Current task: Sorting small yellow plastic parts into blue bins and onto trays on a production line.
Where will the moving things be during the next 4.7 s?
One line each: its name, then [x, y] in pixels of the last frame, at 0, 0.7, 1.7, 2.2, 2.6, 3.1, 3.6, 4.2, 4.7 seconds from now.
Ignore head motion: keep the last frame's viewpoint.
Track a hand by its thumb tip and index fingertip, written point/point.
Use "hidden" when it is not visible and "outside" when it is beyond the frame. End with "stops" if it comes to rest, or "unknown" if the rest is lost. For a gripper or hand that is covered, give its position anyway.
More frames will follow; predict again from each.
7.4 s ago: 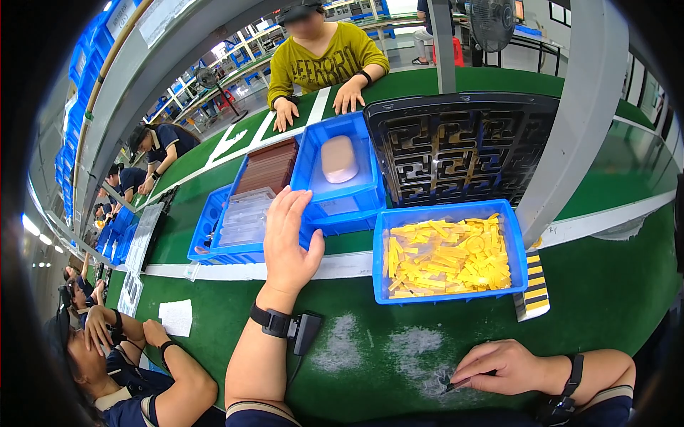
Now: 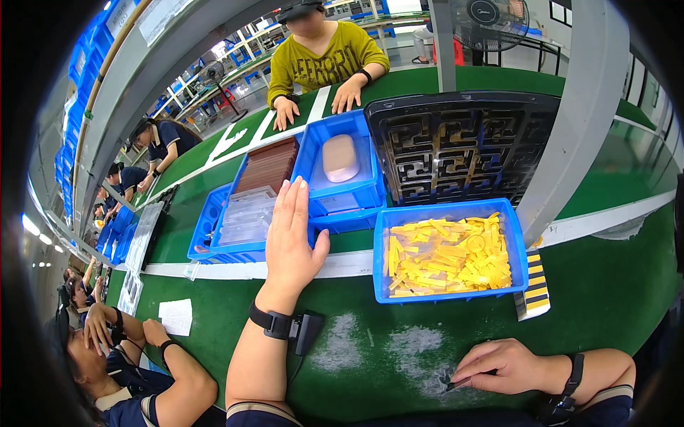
small black and yellow striped strip: [457, 383] [458, 383] [458, 383] [457, 384] [457, 384] [459, 383] [472, 374] [466, 379] [465, 379]
left hand: [318, 232]/[304, 182] [313, 231]/[307, 192] [314, 230]/[306, 191] [320, 229]/[304, 181] [318, 228]/[306, 188] [313, 227]/[304, 190] outside outside outside

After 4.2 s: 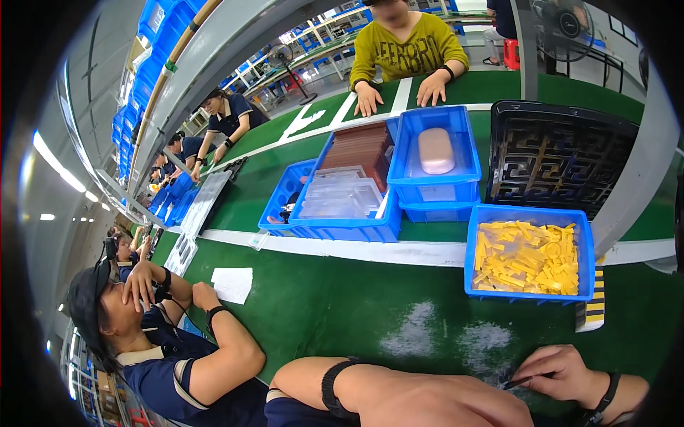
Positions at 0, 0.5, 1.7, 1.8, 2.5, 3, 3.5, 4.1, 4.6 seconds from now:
left hand: outside outside [414, 214]/[411, 175] [414, 214]/[411, 175] unknown

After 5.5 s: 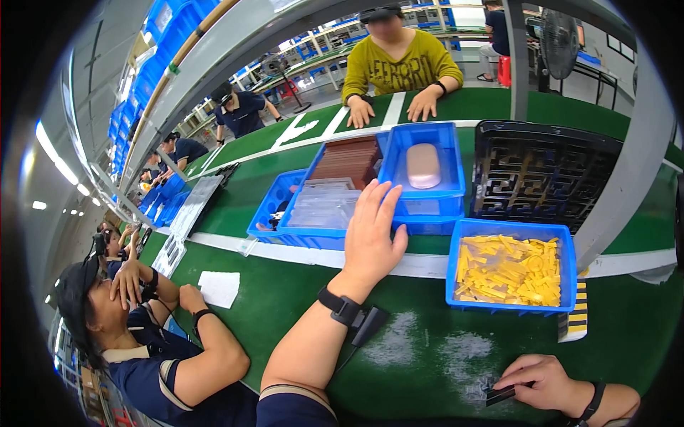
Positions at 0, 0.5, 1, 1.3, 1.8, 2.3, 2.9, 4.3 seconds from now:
small black and yellow striped strip: [500, 395] [499, 392] [503, 392] [509, 385] [506, 382] [510, 380] [510, 383] [512, 376]
left hand: [397, 227]/[398, 188] [398, 227]/[398, 188] [398, 227]/[400, 189] [398, 226]/[398, 188] [405, 225]/[403, 186] [406, 223]/[404, 186] [405, 223]/[404, 187] [381, 210]/[365, 175]
right hand: [508, 391]/[495, 387] [507, 392]/[498, 387] [506, 394]/[498, 389] [506, 390]/[501, 384] [508, 383]/[508, 378] [510, 382]/[509, 378] [510, 387]/[508, 382] [510, 383]/[510, 373]

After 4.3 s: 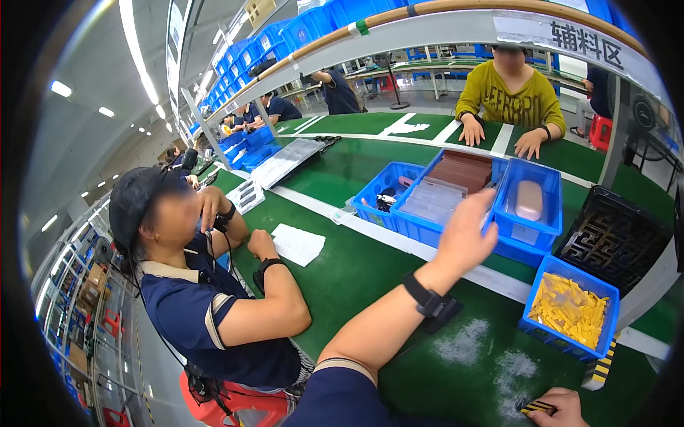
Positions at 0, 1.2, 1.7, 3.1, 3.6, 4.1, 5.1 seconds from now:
left hand: [490, 225]/[489, 190] [255, 177]/[239, 168] [500, 299]/[511, 253] [545, 322]/[554, 311] [544, 324]/[555, 312] stops

